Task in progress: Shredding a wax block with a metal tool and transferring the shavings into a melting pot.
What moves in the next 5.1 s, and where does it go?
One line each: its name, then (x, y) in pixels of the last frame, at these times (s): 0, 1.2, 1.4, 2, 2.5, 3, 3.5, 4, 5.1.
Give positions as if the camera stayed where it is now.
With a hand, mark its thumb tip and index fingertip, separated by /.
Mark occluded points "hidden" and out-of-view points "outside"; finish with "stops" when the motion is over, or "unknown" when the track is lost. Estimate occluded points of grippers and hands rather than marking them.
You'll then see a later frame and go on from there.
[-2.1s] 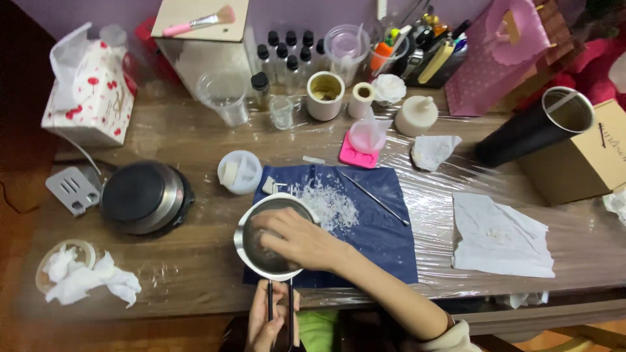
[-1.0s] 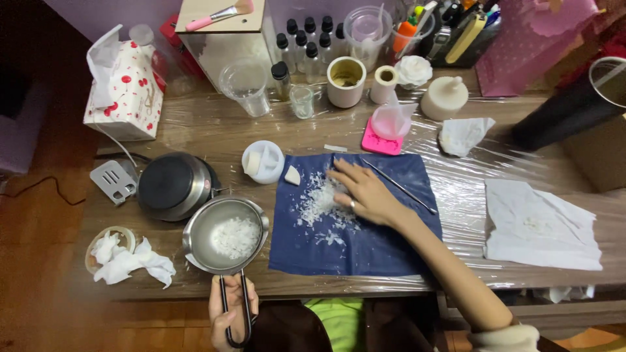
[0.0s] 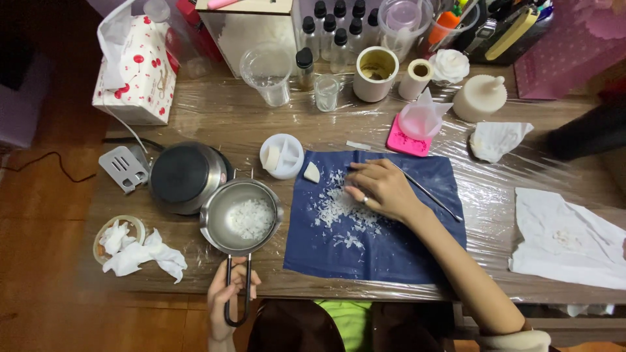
pile of white wax shavings: (342, 205) (347, 215) (346, 217) (345, 208) (359, 206) (363, 205) (362, 203) (360, 194) (362, 193)
left hand: (233, 284)/(247, 262) (332, 221)/(313, 191) (336, 224)/(317, 193) (348, 225)/(335, 187) (361, 229)/(345, 194) (358, 235)/(341, 187) (353, 220)/(353, 192) (349, 205)/(350, 185) (350, 207)/(350, 197)
right hand: (348, 189)/(347, 182) (317, 196)/(317, 165) (321, 208)/(318, 174) (343, 219)/(342, 182) (359, 235)/(365, 190) (368, 239)/(375, 180) (364, 225)/(363, 192) (363, 214)/(361, 186) (365, 215)/(359, 185)

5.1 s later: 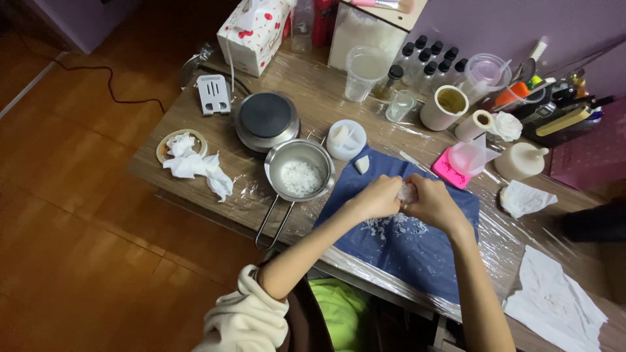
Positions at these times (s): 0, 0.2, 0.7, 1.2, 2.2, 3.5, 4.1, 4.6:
pile of white wax shavings: (406, 193) (402, 179) (293, 165) (301, 181) (394, 204) (403, 198) stops
left hand: (394, 199)/(395, 193) (390, 186)/(389, 178) (290, 173)/(291, 164) (290, 162)/(299, 159) (395, 249)/(382, 201) (386, 243)/(387, 252) (392, 209)/(399, 207) (383, 220)/(388, 224)
right hand: (402, 212)/(404, 187) (398, 199)/(399, 173) (296, 180)/(296, 157) (311, 174)/(306, 169) (394, 225)/(399, 195) (412, 247)/(403, 255) (393, 260)/(376, 265) (385, 260)/(389, 258)

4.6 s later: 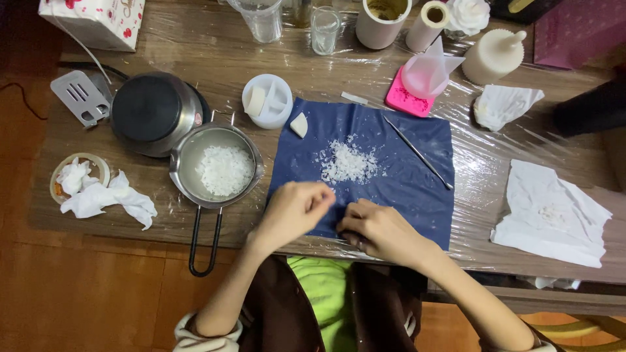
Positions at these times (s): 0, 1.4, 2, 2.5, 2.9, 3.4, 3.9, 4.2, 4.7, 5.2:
pile of white wax shavings: (347, 162) (347, 163) (346, 163) (350, 165) (351, 163) (349, 165) (337, 160) (330, 165) (219, 158) (121, 119)
left hand: (329, 198)/(336, 202) (329, 195)/(326, 157) (328, 159)/(335, 146) (338, 187)/(338, 152) (340, 174)/(340, 152) (345, 170)/(345, 145) (342, 169)/(339, 141) (336, 170)/(334, 146) (251, 163)/(244, 133) (189, 153)/(202, 150)
right hand: (344, 240)/(349, 236) (379, 189)/(386, 154) (359, 158)/(350, 147) (355, 193)/(361, 150) (352, 181)/(353, 158) (354, 177)/(353, 154) (348, 172)/(347, 147) (342, 175)/(340, 153) (248, 162)/(248, 141) (225, 159)/(223, 153)

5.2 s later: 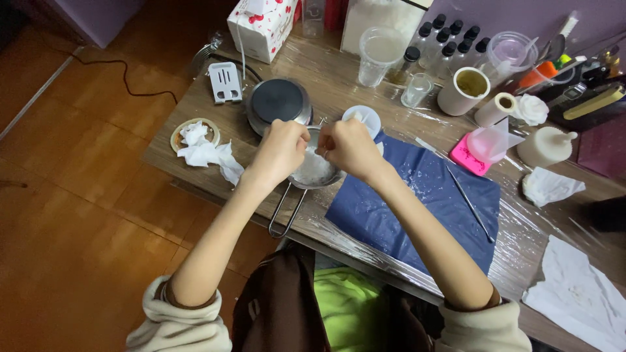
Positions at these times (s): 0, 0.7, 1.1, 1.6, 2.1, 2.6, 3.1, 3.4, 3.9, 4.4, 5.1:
steel melting pot with black handle: (313, 160) (313, 160) (313, 160) (313, 143) (279, 93) (271, 86) stops
thin metal carving tool: (469, 202) (469, 202) (469, 202) (469, 202) (469, 202) (469, 202) (469, 202) (469, 202) (469, 202) (469, 202) (459, 192)
left hand: (299, 140)/(308, 142) (310, 163)/(315, 161) (295, 178)/(268, 165) (309, 202)/(311, 214) (288, 144)/(296, 152) (229, 161)/(245, 179) (435, 125)/(418, 135) (436, 104)/(419, 116) (484, 339)/(520, 344) unknown
right hand: (324, 153)/(323, 148) (333, 165)/(330, 161) (389, 157)/(393, 161) (435, 188)/(432, 184) (439, 204)/(435, 197) (387, 234)/(388, 211) (313, 245)/(293, 236) (295, 280)/(272, 282) (362, 194)/(364, 201) (448, 130)/(455, 129) (459, 200)/(470, 198)

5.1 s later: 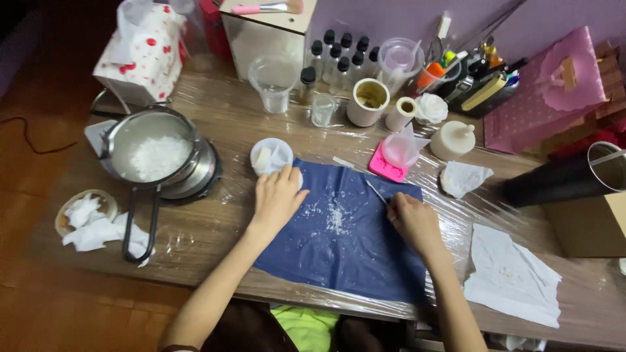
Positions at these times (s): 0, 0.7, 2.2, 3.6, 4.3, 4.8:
thin metal carving tool: (386, 203) (378, 182) (386, 192) stops
left hand: (307, 196)/(297, 176) (300, 194)/(297, 171) (323, 342)/(320, 329) (320, 326)/(332, 314) (323, 334)/(333, 315) (334, 333)/(322, 329)
right hand: (388, 213)/(397, 208) (371, 183)/(368, 181) (368, 191)/(366, 188) (356, 190)/(364, 191) stops

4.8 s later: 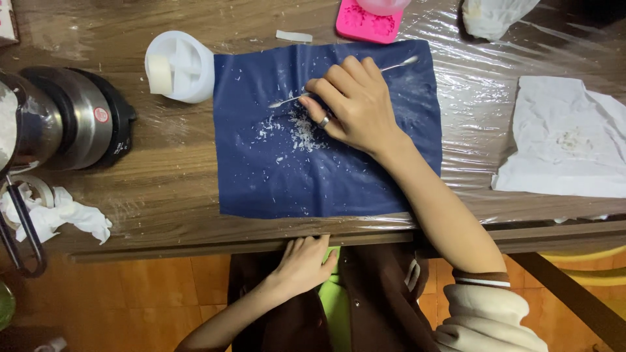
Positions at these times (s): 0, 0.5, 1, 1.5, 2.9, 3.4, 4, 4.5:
thin metal carving tool: (343, 83) (345, 83) (353, 75) (359, 69) (365, 79) (341, 100) (355, 82) (317, 94)
left hand: (335, 253)/(325, 249) (334, 249)/(331, 247) (318, 197)/(313, 195) (334, 256)/(340, 252) (285, 123)/(281, 119) (256, 78)/(275, 69) (301, 105)/(293, 62) (291, 99)/(280, 63)
right hand: (301, 95)/(317, 88) (302, 93)/(317, 90) (313, 90)/(320, 82) (317, 78)/(327, 74) (316, 105)/(345, 93) (318, 105)/(323, 101) (313, 86)/(308, 84) (318, 96)/(307, 94)

